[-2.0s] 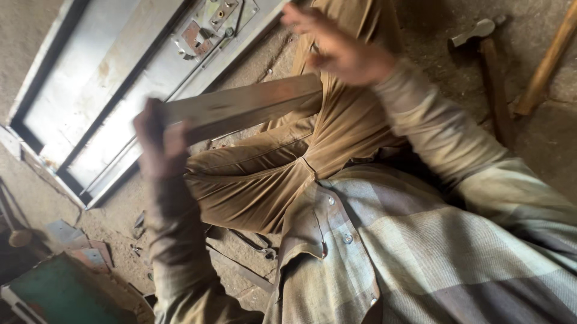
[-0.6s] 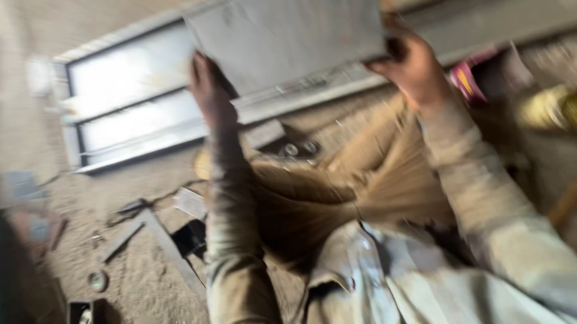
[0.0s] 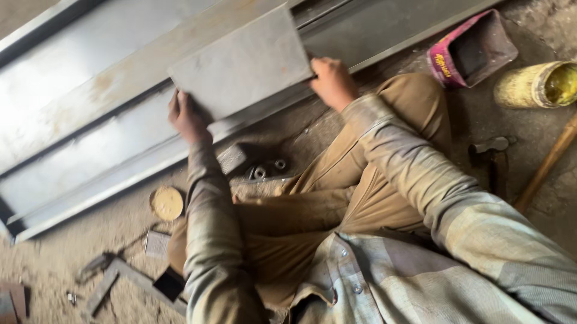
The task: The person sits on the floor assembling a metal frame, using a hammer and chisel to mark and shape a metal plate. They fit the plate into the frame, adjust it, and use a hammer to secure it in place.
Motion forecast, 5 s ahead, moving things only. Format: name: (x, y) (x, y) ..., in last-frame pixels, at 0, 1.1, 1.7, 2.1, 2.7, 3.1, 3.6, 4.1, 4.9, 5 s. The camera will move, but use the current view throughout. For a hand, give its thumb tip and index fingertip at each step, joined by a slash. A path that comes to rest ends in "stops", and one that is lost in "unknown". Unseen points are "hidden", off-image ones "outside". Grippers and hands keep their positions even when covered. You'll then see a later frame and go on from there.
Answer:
rectangular sheet-metal cover plate: (242, 63) (270, 97) (278, 107) stops
left hand: (182, 93)/(180, 84) (197, 135)/(191, 121) (215, 135)/(209, 125) stops
right hand: (310, 80)/(315, 72) (341, 84)/(343, 83) (344, 98)/(354, 94) (344, 97)/(353, 89) (343, 97)/(353, 93) (343, 97)/(355, 96) stops

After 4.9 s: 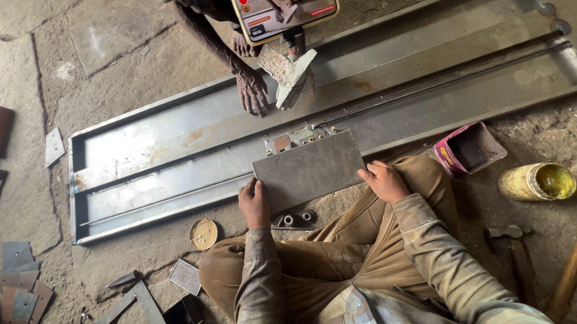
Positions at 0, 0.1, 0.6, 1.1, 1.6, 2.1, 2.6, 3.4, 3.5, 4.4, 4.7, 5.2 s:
rectangular sheet-metal cover plate: (308, 170) (308, 170) (309, 170) (300, 144) (289, 141) (290, 143) (293, 152) (291, 144) (289, 145) (285, 150) (281, 160) (283, 157)
left hand: (259, 182)/(255, 175) (259, 182)/(254, 176) (257, 183)/(254, 175) (244, 156)/(241, 142) (236, 153)/(237, 146) (239, 159)/(241, 153) (246, 157)/(245, 152) (241, 162)/(240, 156) (240, 162)/(239, 156) (236, 163)/(232, 158) (243, 161)/(242, 155) (242, 162)/(239, 155)
right hand: (360, 171)/(371, 173) (360, 171)/(371, 174) (360, 171)/(373, 174) (357, 163)/(360, 150) (336, 162)/(340, 151) (334, 163)/(337, 149) (339, 159)/(343, 148) (328, 163)/(338, 144) (326, 165)/(337, 147) (329, 159)/(334, 148) (329, 163)/(335, 164) (328, 165)/(335, 163)

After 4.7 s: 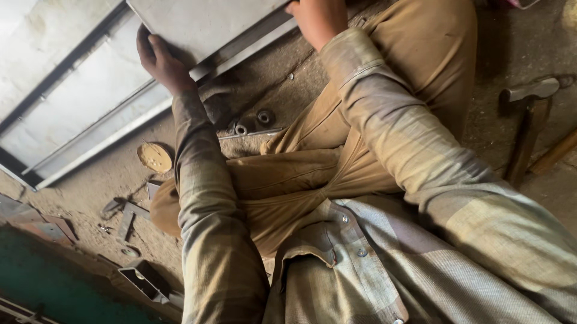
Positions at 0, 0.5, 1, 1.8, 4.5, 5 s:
rectangular sheet-metal cover plate: (207, 18) (209, 11) outside outside (222, 30) (222, 32)
left hand: (149, 36)/(143, 21) (150, 35)/(140, 21) (142, 39)/(135, 25) (145, 35)/(138, 23) (163, 29)/(153, 9) (165, 27)/(152, 10)
right hand: (285, 6)/(295, 5) (284, 8)/(295, 3) (278, 7)/outside (281, 5)/outside unknown

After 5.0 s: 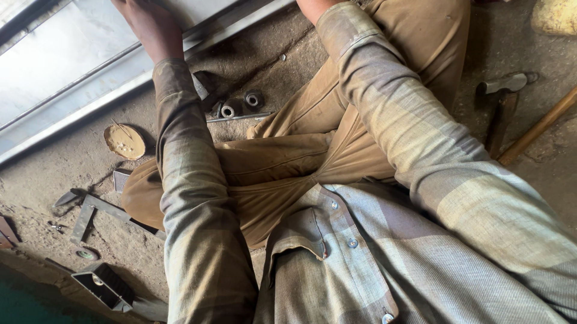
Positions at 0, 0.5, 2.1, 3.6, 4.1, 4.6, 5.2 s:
rectangular sheet-metal cover plate: (206, 9) outside (352, 32) hidden hidden hidden (151, 47)
short steel chisel: hidden hidden hidden hidden (272, 113) (268, 94) (287, 63)
left hand: outside outside (229, 33)/(223, 21) unknown

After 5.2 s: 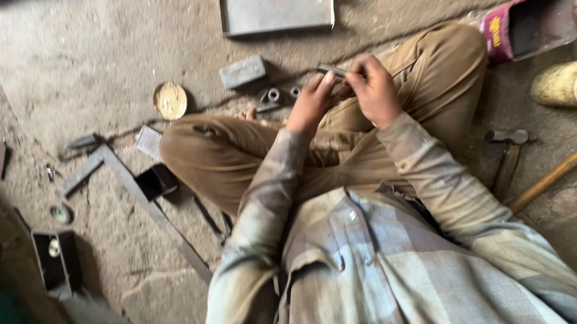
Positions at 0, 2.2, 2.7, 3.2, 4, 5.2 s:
ball-peen hammer with dark wooden handle: (508, 164) (401, 69) (445, 16) (364, 22) (355, 3) (330, 34)
short steel chisel: (332, 70) hidden hidden hidden outside outside
right hand: (347, 72)/(352, 72) (389, 102)/(401, 65) (388, 35)/(405, 1) (362, 43)/(375, 2) (358, 39)/outside (330, 63)/(332, 22)

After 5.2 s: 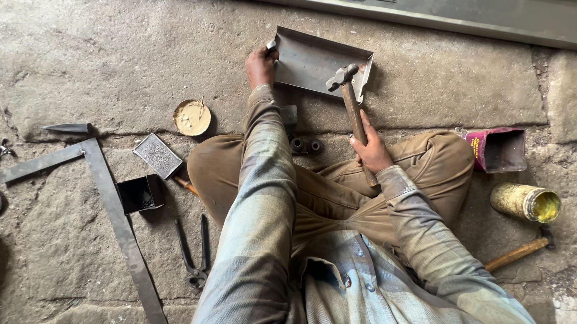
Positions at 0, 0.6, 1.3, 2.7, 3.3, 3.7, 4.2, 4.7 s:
rectangular sheet-metal cover plate: (321, 65) (321, 65) (321, 65) (321, 65) (343, 68) (310, 61) (303, 50) (326, 63)
ball-peen hammer with dark wooden handle: (354, 117) (345, 115) (332, 64) (357, 174) (356, 192) stops
short steel chisel: (270, 48) (272, 46) (276, 47) (329, 85) (326, 138) stops
round steel die ring: (297, 144) (297, 144) (297, 144) (297, 144) (297, 144) (285, 145) (346, 86) hidden
left hand: (273, 51)/(273, 48) (276, 51)/(272, 47) (281, 50)/(275, 49) (316, 86)/(315, 83) (295, 53)/(292, 49) (291, 46)/(293, 34) (299, 96)/(309, 38) (299, 110)/(325, 55)
right hand: (352, 141)/(361, 110) (343, 140)/(351, 107) (338, 105)/(349, 61) (358, 182)/(356, 161) (360, 174)/(357, 157) (289, 154)/(285, 149) (338, 94)/(342, 83) (363, 146)/(368, 126)

